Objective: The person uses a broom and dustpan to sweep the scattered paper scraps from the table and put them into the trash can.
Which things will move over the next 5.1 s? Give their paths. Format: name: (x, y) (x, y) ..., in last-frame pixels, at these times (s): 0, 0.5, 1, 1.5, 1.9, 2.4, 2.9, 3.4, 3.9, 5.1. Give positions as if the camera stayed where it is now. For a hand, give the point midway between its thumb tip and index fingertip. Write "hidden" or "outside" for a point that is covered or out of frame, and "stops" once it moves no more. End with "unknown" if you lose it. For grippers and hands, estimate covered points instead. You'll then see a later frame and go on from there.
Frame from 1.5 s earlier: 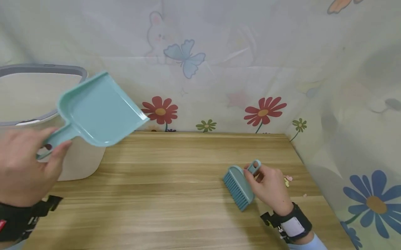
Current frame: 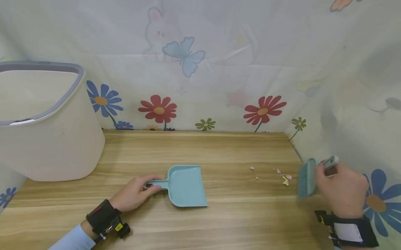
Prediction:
small light blue hand brush: (310, 176) (315, 189) (265, 166) (214, 169) (222, 160) (214, 163) (215, 167) (234, 167) (223, 172) (214, 169)
pile of pastel paper scraps: (284, 178) (284, 178) (258, 170) (234, 172) (213, 174) (214, 175) (215, 177) (214, 177) (214, 177) (177, 180)
right hand: (323, 166) (321, 175) (267, 159) (217, 167) (227, 155) (226, 165) (226, 165) (238, 156) (223, 160) (218, 155)

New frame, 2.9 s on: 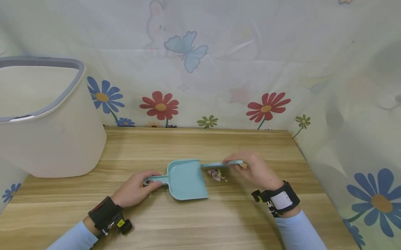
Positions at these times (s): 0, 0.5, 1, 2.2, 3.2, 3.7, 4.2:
light blue dustpan: (185, 179) (185, 179) (185, 179) (183, 181) (182, 180) (184, 180) (178, 170)
small light blue hand brush: (217, 165) (237, 165) (226, 171) (216, 167) (205, 170) (216, 171) (233, 177)
pile of pastel paper scraps: (217, 175) (216, 175) (216, 175) (178, 178) (178, 177) (179, 177) (174, 168)
left hand: (168, 178) (168, 176) (169, 176) (167, 177) (166, 176) (167, 176) (160, 168)
right hand: (229, 163) (241, 154) (225, 158) (220, 152) (216, 151) (227, 153) (242, 159)

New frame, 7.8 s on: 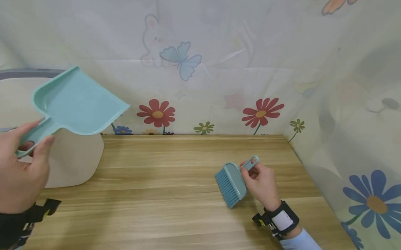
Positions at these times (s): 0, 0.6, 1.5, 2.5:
light blue dustpan: (78, 104) (166, 161) (193, 188) (198, 188)
small light blue hand brush: (232, 183) (232, 183) (219, 168) (188, 190)
left hand: (49, 126) (146, 169) (176, 196) (182, 214)
right hand: (243, 166) (243, 166) (225, 167) (182, 207)

